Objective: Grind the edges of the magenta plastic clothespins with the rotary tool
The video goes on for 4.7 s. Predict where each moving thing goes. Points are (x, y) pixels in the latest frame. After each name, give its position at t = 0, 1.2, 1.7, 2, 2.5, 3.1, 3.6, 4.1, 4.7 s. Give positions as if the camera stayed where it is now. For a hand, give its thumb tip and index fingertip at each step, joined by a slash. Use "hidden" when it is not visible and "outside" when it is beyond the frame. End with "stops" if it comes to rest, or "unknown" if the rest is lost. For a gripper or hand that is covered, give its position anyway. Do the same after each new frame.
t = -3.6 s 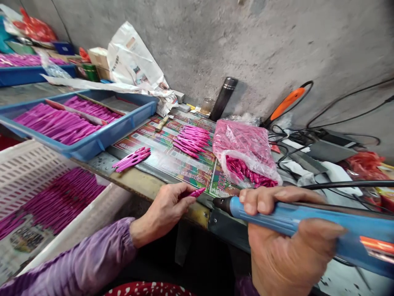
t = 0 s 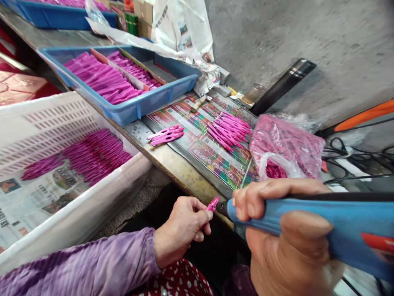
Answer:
blue rotary tool: (317, 224) outside outside (391, 242) (389, 239) (384, 244) (393, 250) outside outside
magenta plastic clothespin: hidden hidden hidden hidden hidden (223, 149) (221, 152) (219, 170) (232, 190)
right hand: (312, 215)/(267, 196) outside/(333, 220) (373, 219)/(324, 205) (353, 208)/(315, 201) (350, 208)/(314, 201) (352, 212)/(317, 204) (369, 223)/(324, 208) outside/(341, 213) outside/(357, 211)

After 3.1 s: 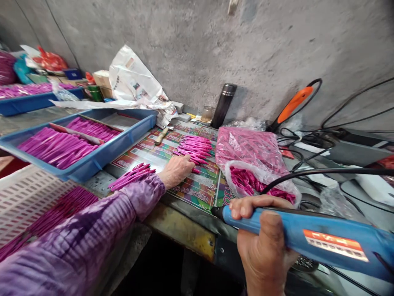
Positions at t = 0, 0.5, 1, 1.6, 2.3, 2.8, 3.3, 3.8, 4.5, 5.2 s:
blue rotary tool: (302, 232) (306, 237) (320, 236) (323, 225) (337, 230) (340, 236) (350, 243) (354, 248) (361, 254) (365, 260)
magenta plastic clothespin: (193, 170) (189, 175) (188, 195) (207, 212) (209, 209) stops
left hand: (189, 168)/(189, 172) (186, 177)/(186, 178) (189, 198)/(195, 197) (203, 209)/(202, 214) (208, 207)/(207, 209) (208, 207)/(206, 211) (208, 208)/(203, 214) stops
right hand: (270, 208)/(256, 207) (279, 217)/(260, 210) (305, 218)/(273, 210) (327, 210)/(280, 204) (343, 218)/(284, 206) (348, 223)/(285, 209) (371, 231)/(295, 213) (372, 236)/(295, 215) (375, 239)/(298, 218) (364, 239)/(297, 220)

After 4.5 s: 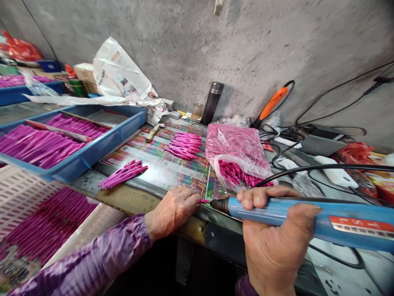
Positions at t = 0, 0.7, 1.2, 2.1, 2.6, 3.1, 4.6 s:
blue rotary tool: (313, 217) (315, 221) (312, 221) (295, 256) (257, 261) (237, 258) (229, 256)
magenta plastic clothespin: (203, 201) (202, 200) (202, 201) (179, 221) (167, 245) (172, 247) (180, 238)
left hand: (199, 201)/(194, 206) (196, 200)/(196, 205) (194, 200)/(193, 204) (184, 222)/(185, 229) (180, 243)/(178, 243) (187, 239)/(179, 244) (188, 236)/(183, 242)
right hand: (320, 204)/(272, 197) (314, 204)/(270, 198) (312, 206)/(270, 199) (296, 250)/(255, 226) (249, 261)/(227, 232) (230, 262)/(217, 232) (254, 273)/(227, 241)

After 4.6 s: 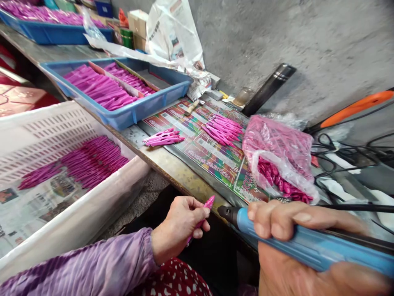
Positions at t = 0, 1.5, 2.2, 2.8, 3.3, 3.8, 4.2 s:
blue rotary tool: (321, 247) (306, 230) (284, 218) (268, 202) (302, 231) (318, 241) (334, 245)
magenta plastic clothespin: (204, 210) (206, 207) (208, 207) (209, 206) (208, 204) (207, 211) (208, 202)
left hand: (212, 211)/(206, 214) (208, 211)/(207, 215) (211, 211)/(207, 214) (209, 211)/(206, 214) (209, 211)/(207, 215) (211, 216)/(208, 219) (219, 207)/(208, 211)

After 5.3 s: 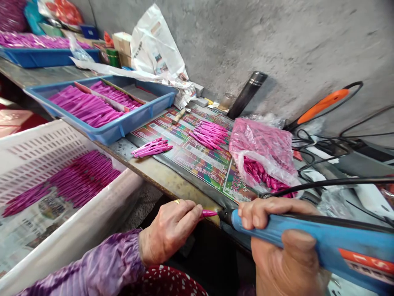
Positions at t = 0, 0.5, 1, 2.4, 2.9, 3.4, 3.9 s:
magenta plastic clothespin: (205, 214) (207, 213) (207, 214) (209, 216) (208, 217) stops
left hand: (199, 216)/(204, 211) (199, 215)/(205, 211) (202, 216)/(206, 213) (202, 218)/(207, 215) (203, 220)/(207, 219) stops
right hand: (295, 225)/(271, 215) (290, 222)/(272, 214) (290, 221)/(273, 214) (287, 219)/(272, 213) (290, 223)/(271, 213) stops

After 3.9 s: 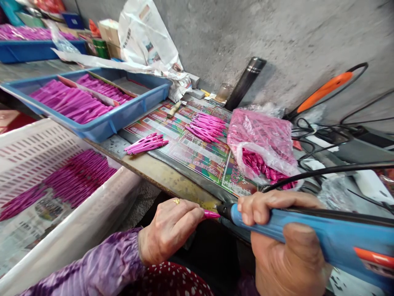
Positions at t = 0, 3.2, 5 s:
blue rotary tool: (320, 235) hidden (303, 231)

